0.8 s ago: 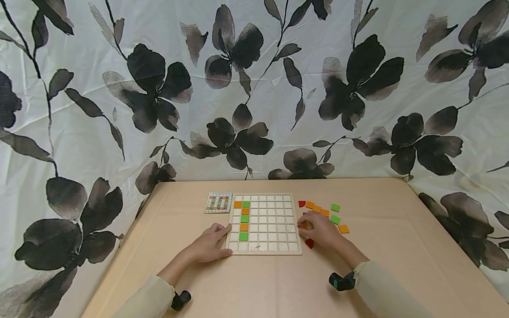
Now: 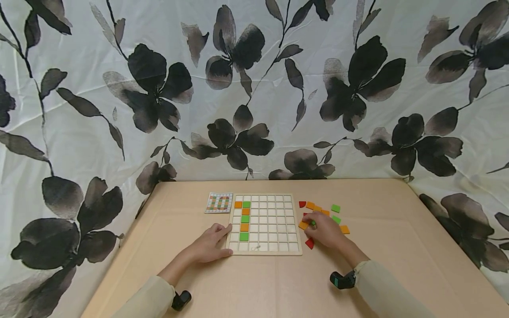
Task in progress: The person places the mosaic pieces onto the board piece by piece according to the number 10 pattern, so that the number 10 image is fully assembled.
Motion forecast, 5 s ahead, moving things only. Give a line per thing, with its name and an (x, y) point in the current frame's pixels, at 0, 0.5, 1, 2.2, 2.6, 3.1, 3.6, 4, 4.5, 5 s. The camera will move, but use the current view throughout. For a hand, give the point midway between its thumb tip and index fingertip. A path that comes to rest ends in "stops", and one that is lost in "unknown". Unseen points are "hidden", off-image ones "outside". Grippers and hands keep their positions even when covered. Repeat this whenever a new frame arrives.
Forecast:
orange square mosaic tile: (303, 225) (304, 225) (297, 227) (269, 233) (259, 236) (249, 237) (240, 238) (235, 240) stops
right hand: (304, 227) (305, 229) (297, 230) (268, 236) (259, 238) (248, 239) (240, 240) (233, 241) stops

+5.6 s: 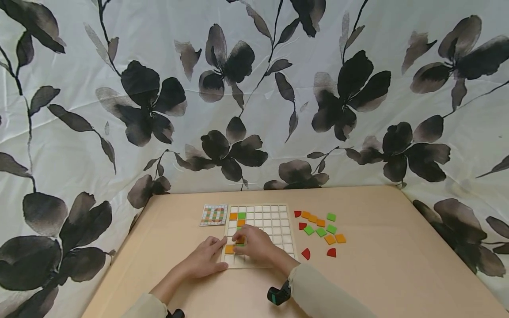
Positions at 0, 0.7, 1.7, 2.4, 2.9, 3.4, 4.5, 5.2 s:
orange square mosaic tile: (340, 238) (340, 238) (340, 238) (340, 238) (339, 243) (339, 244) (333, 248) (322, 243)
right hand: (231, 247) (261, 247) (308, 244) (329, 248) (334, 246) (338, 246) (336, 252) (324, 246)

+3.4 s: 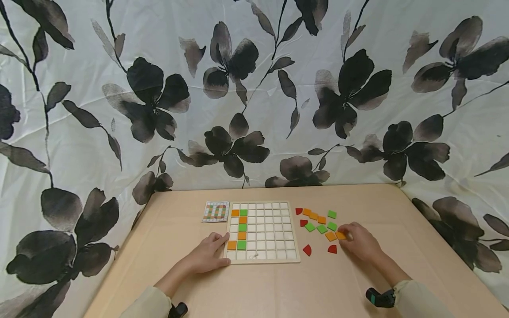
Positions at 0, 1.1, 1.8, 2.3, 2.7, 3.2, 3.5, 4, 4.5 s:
orange square mosaic tile: (340, 236) (335, 241) (325, 236) (309, 234) (299, 233) (286, 235) (278, 236) (266, 239) (258, 242)
right hand: (339, 239) (337, 245) (325, 239) (309, 238) (298, 236) (284, 238) (276, 240) (263, 244) (256, 244)

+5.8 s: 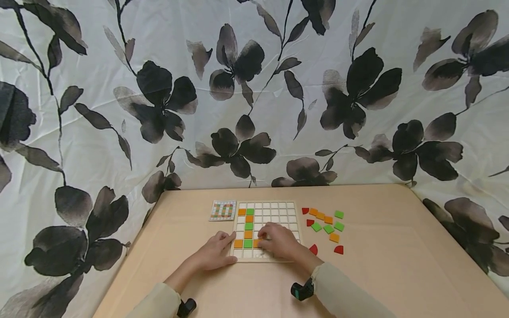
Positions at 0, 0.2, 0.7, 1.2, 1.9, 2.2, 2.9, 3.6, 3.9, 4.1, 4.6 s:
red quarter-circle mosaic tile: (339, 250) (339, 250) (339, 250) (339, 250) (339, 250) (339, 250) (339, 250) (338, 248) (335, 248) (332, 246) (321, 242)
right hand: (256, 243) (260, 240) (270, 238) (283, 240) (303, 242) (312, 243) (335, 248) (339, 251) (336, 250) (333, 249) (322, 246)

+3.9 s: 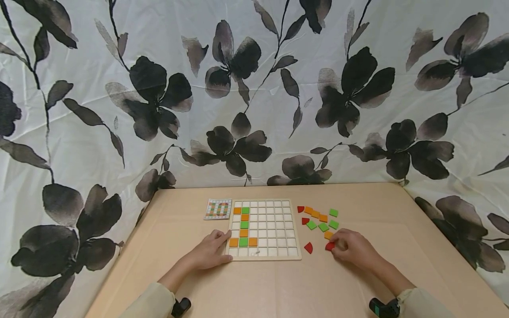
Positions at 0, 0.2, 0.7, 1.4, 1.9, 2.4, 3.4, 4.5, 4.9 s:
red quarter-circle mosaic tile: (330, 246) (327, 245) (316, 241) (303, 237) (295, 234) (288, 228) (269, 216) (263, 209) (262, 208)
right hand: (331, 249) (327, 248) (317, 245) (303, 241) (294, 236) (286, 230) (268, 218) (263, 211) (261, 211)

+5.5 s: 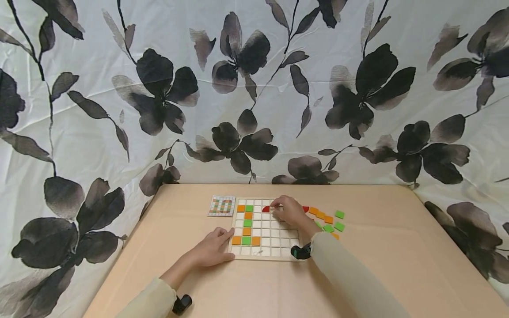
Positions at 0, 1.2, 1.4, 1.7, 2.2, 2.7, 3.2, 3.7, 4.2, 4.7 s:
orange square mosaic tile: (328, 219) (328, 219) (328, 219) (328, 219) (328, 223) (328, 221) (319, 219) (309, 219) (295, 218) (289, 215)
right hand: (270, 211) (313, 220) (320, 221) (327, 223) (327, 227) (329, 223) (318, 222) (308, 220) (296, 219) (286, 218)

